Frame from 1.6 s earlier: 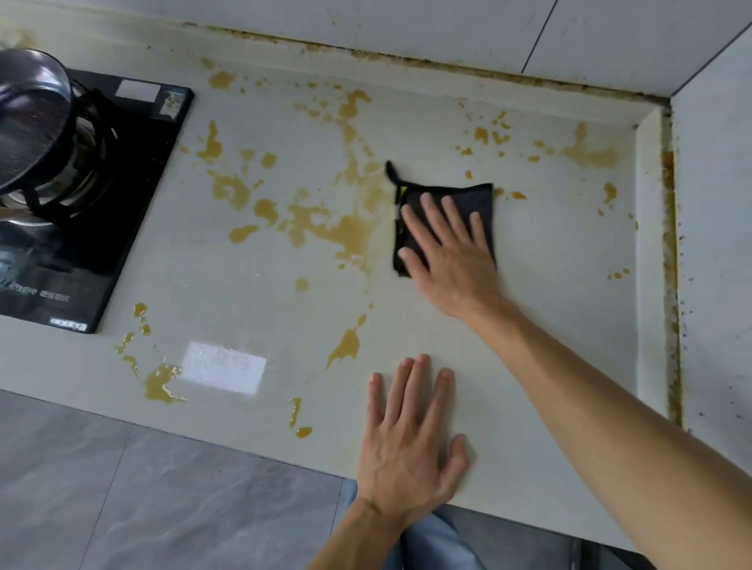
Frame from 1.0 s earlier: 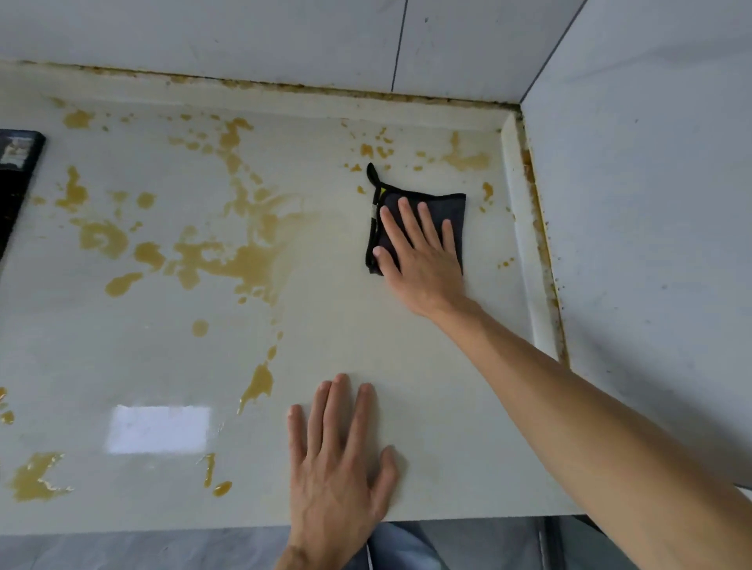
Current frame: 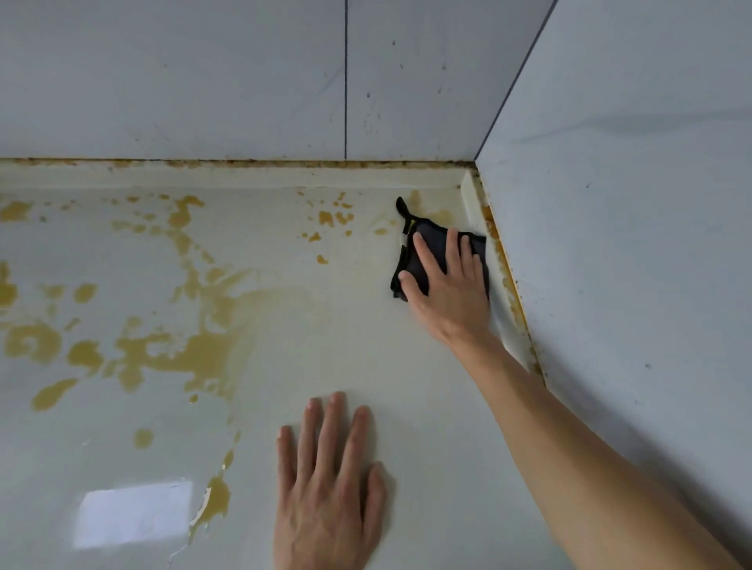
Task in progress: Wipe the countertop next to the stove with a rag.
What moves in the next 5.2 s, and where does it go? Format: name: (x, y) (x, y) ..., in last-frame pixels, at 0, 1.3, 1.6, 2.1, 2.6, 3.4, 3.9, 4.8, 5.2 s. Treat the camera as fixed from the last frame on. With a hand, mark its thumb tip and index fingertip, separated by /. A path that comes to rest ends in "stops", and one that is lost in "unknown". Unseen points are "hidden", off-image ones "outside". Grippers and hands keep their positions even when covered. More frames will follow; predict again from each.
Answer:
dark gray rag with yellow lining: (441, 262) (362, 227) (346, 272) (284, 240) (284, 253) (252, 282) (226, 323) outside (181, 427)
left hand: (370, 470)/(352, 412) (374, 475)/(359, 415) (372, 469)/(361, 411) (377, 412)/(356, 359) (376, 413)/(355, 362) (362, 416)/(347, 373) (388, 490)/(353, 439) (379, 532)/(350, 486) (385, 528)/(341, 478)
right hand: (408, 275)/(422, 236) (331, 245)/(340, 206) (327, 299)/(323, 251) (257, 270)/(255, 223) (258, 282)/(256, 236) (229, 317)/(220, 269) (216, 365)/(191, 319) outside (178, 482)/(141, 430)

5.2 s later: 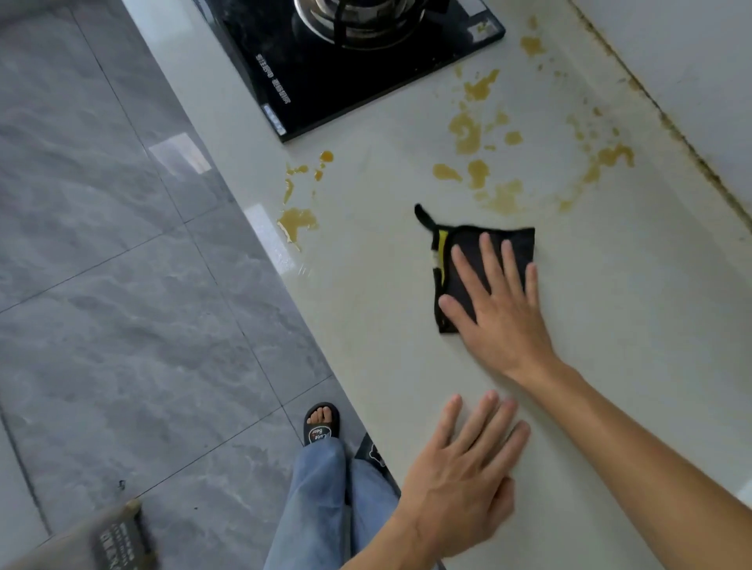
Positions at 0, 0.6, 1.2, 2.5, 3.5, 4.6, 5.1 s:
dark gray rag with yellow lining: (485, 276) (533, 252) (546, 253) (555, 234) (569, 185) (530, 198) (521, 195)
left hand: (494, 478)/(505, 419) (477, 395)/(484, 357) (480, 334)/(481, 285) (482, 333)/(480, 287) (476, 337)/(477, 287) stops
right hand: (448, 299)/(463, 249) (498, 270)/(513, 226) (517, 268)/(543, 221) (552, 283)/(551, 266) (533, 190)/(557, 154) (505, 215)/(512, 167) (493, 211)/(498, 164)

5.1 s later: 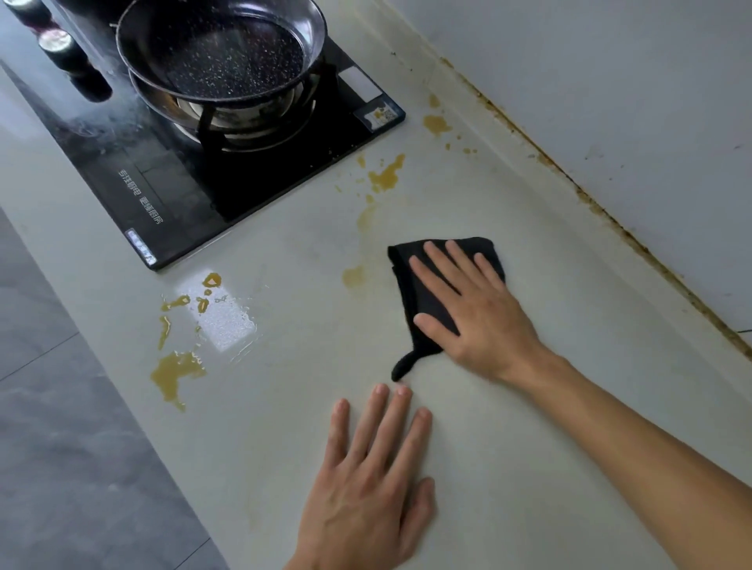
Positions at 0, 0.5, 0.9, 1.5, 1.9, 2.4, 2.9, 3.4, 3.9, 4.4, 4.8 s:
dark gray rag with yellow lining: (448, 291) (407, 277) (367, 204) (398, 214) (465, 162) (458, 228) (456, 246) (451, 258) (458, 262) (449, 258) (461, 268)
left hand: (420, 478)/(414, 410) (417, 481)/(414, 410) (385, 410)/(387, 347) (380, 400)/(378, 336) (384, 385)/(378, 336) (383, 399)/(378, 337) stops
right hand: (419, 313)/(418, 258) (375, 300)/(375, 246) (332, 213)/(350, 170) (370, 227)/(379, 181) (440, 165)/(461, 132) (428, 241)/(442, 194) (418, 283)/(431, 274) (491, 218)/(488, 230) (479, 228)/(483, 235) (447, 255)/(467, 267) (506, 290)/(526, 272)

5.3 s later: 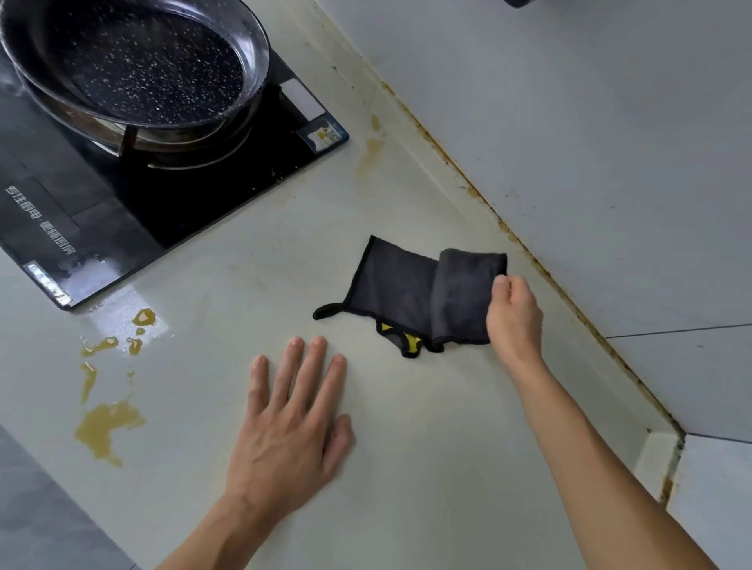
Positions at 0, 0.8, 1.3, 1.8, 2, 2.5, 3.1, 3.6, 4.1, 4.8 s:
dark gray rag with yellow lining: (428, 296) (584, 266) (412, 347) (418, 335) (436, 318) (347, 234) (383, 183) (385, 201) (283, 284) (248, 353)
left hand: (336, 417)/(329, 360) (338, 415)/(327, 357) (338, 413)/(327, 356) (336, 415)/(327, 359) (335, 415)/(327, 357) (335, 419)/(331, 358) (336, 406)/(329, 360) (338, 408)/(331, 360) (335, 419)/(326, 367) (292, 523)/(276, 459)
right hand: (504, 278)/(490, 295) (704, 184)/(667, 212) (347, 312)/(352, 329) (415, 328)/(424, 290) (405, 319)/(418, 278) (318, 250)/(323, 210) (350, 185)/(365, 149) (351, 204)/(367, 167) (240, 310)/(241, 248) (206, 387)/(195, 318)

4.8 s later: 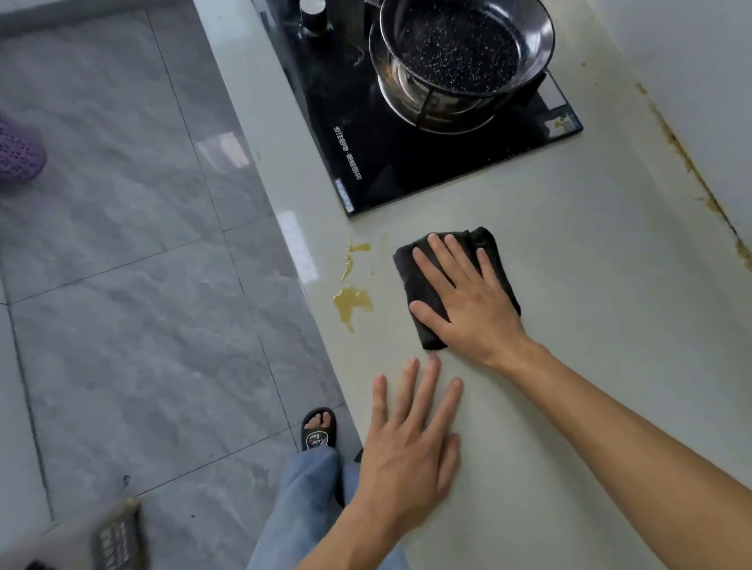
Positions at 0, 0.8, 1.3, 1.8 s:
dark gray rag with yellow lining: (456, 287) (375, 295) (392, 295) (399, 327)
left hand: (450, 435)/(450, 379) (444, 463)/(437, 404) (446, 463)/(437, 404) (436, 468)/(441, 410)
right hand: (419, 302)/(424, 248) (338, 313)/(342, 259) (353, 310)/(364, 256) (372, 350)/(365, 296)

